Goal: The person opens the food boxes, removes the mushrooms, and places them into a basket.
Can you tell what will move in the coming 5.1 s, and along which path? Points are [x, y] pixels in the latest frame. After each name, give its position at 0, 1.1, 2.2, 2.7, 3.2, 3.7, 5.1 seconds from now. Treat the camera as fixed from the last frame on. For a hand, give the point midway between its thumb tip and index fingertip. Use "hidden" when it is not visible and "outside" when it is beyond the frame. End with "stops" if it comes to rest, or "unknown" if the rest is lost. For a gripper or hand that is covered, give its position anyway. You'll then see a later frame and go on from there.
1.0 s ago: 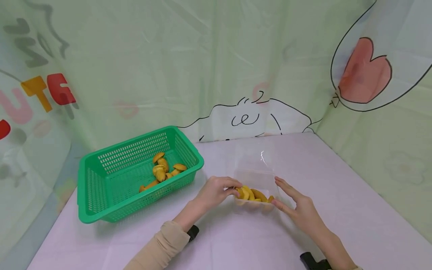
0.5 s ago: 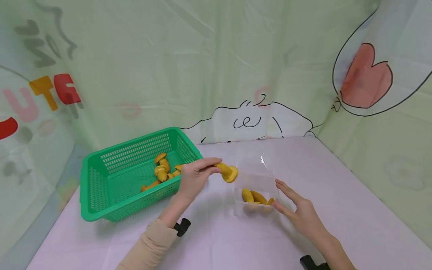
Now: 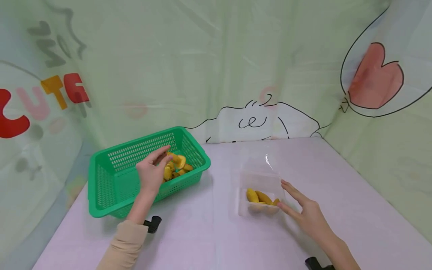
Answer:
yellow mushroom: [265, 199] [265, 199] [269, 202] [270, 196] [236, 162] [186, 151] [182, 170]
left hand: [181, 151] [269, 185] [279, 205] [276, 198] [245, 165] [196, 154] [266, 204]

